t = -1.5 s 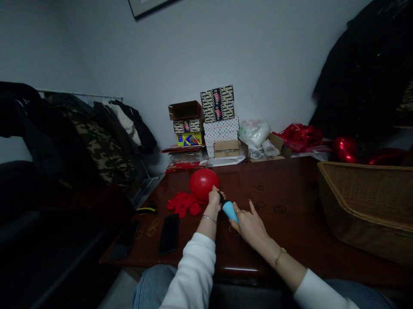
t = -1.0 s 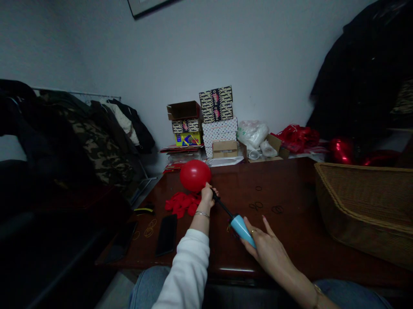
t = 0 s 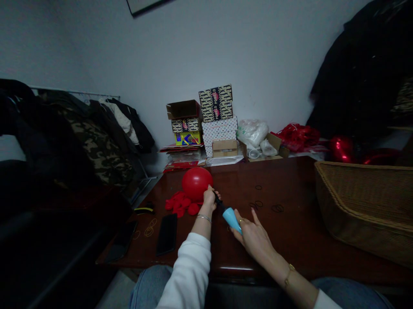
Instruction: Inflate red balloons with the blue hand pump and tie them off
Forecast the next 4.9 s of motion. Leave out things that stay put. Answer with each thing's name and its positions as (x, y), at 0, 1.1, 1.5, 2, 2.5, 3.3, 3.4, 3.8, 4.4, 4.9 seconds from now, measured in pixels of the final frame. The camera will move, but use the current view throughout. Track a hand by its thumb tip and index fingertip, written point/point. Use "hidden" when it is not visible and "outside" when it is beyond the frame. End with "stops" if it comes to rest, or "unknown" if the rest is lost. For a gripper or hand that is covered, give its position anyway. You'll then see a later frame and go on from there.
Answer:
red balloon: (197, 184) (199, 181) (194, 177) (195, 183) (202, 182) (202, 183) (202, 183) (200, 184) (207, 182) (201, 183)
blue hand pump: (234, 221) (228, 216) (244, 235) (234, 224) (233, 222) (233, 222) (231, 219) (232, 222) (240, 228) (247, 235)
left hand: (209, 184)/(213, 189) (210, 185)/(213, 190) (206, 182)/(210, 187) (208, 185)/(212, 190) (212, 187)/(216, 192) (213, 188)/(217, 193) (212, 189)/(217, 193) (213, 189)/(217, 194) (218, 189)/(219, 192) (211, 188)/(214, 191)
right hand: (235, 227)/(235, 211) (229, 221)/(230, 206) (245, 243)/(243, 223) (235, 229)/(235, 213) (234, 226)/(236, 211) (233, 226)/(235, 211) (231, 223)/(233, 208) (233, 227)/(233, 213) (241, 234)/(240, 218) (250, 242)/(247, 226)

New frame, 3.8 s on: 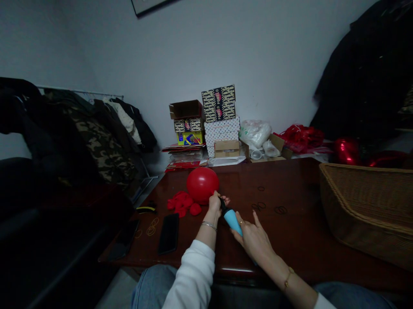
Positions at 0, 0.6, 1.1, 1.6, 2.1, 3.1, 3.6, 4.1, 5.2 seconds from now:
red balloon: (203, 185) (210, 182) (203, 183) (202, 181) (223, 175) (235, 189) (240, 196) (222, 202) (224, 206)
blue hand pump: (234, 223) (242, 229) (250, 237) (267, 215) (271, 215) (277, 224) stops
left hand: (216, 189)/(219, 194) (220, 190)/(222, 193) (213, 188)/(216, 192) (216, 191)/(216, 197) (217, 195)/(215, 200) (225, 205)/(224, 208) (220, 195)/(220, 194) (226, 198)/(232, 192) (222, 205)/(227, 196)
right hand: (236, 228)/(236, 214) (244, 235)/(243, 219) (253, 244)/(250, 227) (268, 221)/(271, 210) (270, 220)/(275, 210) (225, 209)/(225, 191) (229, 203)/(224, 189) (228, 201)/(234, 174) (230, 217)/(225, 191)

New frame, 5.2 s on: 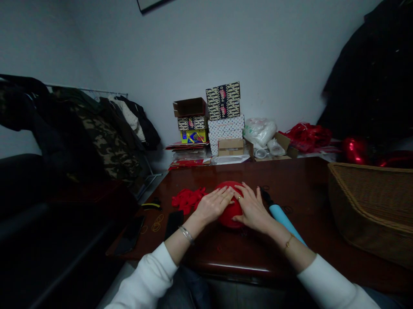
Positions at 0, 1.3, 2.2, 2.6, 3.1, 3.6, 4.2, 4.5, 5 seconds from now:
red balloon: (230, 204) (230, 206) (220, 202) (219, 213) (210, 207) (213, 207) stops
left hand: (227, 203)/(233, 194) (226, 208)/(230, 198) (219, 196)/(219, 190) (217, 195)/(215, 188) (217, 198)/(221, 191) (216, 196)/(218, 191) (215, 197)/(218, 193) (216, 198)/(219, 193) (218, 200)/(220, 195)
right hand: (236, 215)/(231, 189) (237, 214)/(235, 189) (222, 211)/(224, 185) (229, 209)/(224, 190) (220, 217)/(220, 189) (256, 210)/(252, 206) (246, 232)/(240, 227) (243, 236)/(237, 233) (244, 231)/(239, 229)

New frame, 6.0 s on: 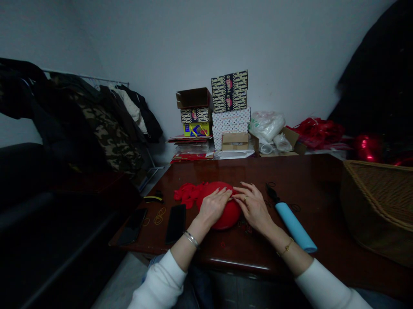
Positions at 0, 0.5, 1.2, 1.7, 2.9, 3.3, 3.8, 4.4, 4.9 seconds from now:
left hand: (226, 200)/(231, 193) (226, 200)/(232, 195) (230, 204)/(235, 198) (231, 207)/(235, 200) (216, 197)/(222, 189) (221, 199)/(228, 186) (219, 201)/(227, 194) (220, 202)/(229, 201) (222, 203)/(229, 201)
right hand: (238, 200)/(233, 198) (240, 200)/(235, 200) (236, 207)/(241, 212) (233, 212)/(233, 209) (218, 200)/(220, 184) (219, 204)/(217, 201) (223, 198)/(218, 200) (224, 200)/(219, 202) (224, 200)/(220, 204)

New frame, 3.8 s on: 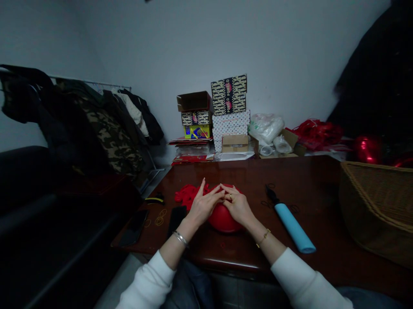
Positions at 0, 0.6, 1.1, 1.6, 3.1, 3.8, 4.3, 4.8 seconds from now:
left hand: (219, 202)/(226, 195) (220, 203)/(229, 202) (222, 204)/(229, 202) (217, 199)/(217, 201) (228, 206)/(226, 194) (226, 205)/(229, 206) (227, 207)/(231, 209) (227, 204)/(231, 205)
right hand: (223, 199)/(218, 201) (224, 201)/(219, 203) (224, 201)/(220, 205) (226, 202)/(219, 202) (225, 202)/(219, 201) (233, 200)/(222, 192) (235, 198)/(228, 198) (239, 205)/(236, 206)

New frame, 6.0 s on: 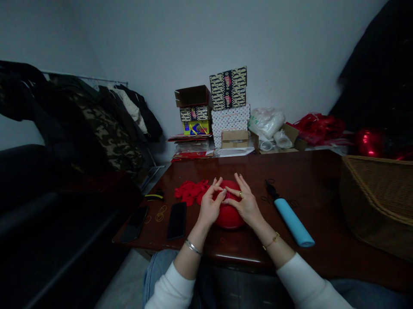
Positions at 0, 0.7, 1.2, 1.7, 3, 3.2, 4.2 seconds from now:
red balloon: (229, 206) (227, 201) (225, 201) (223, 204) (220, 215) stops
left hand: (224, 192)/(224, 194) (227, 203)/(227, 202) (226, 206)/(230, 209) (221, 203)/(226, 203) (218, 202)/(219, 201) (222, 203)/(221, 198) (217, 192)/(222, 196)
right hand: (226, 198)/(225, 187) (225, 202)/(223, 203) (224, 206)/(223, 207) (226, 203)/(223, 204) (225, 199)/(224, 197) (225, 197)/(223, 195) (226, 198)/(225, 190)

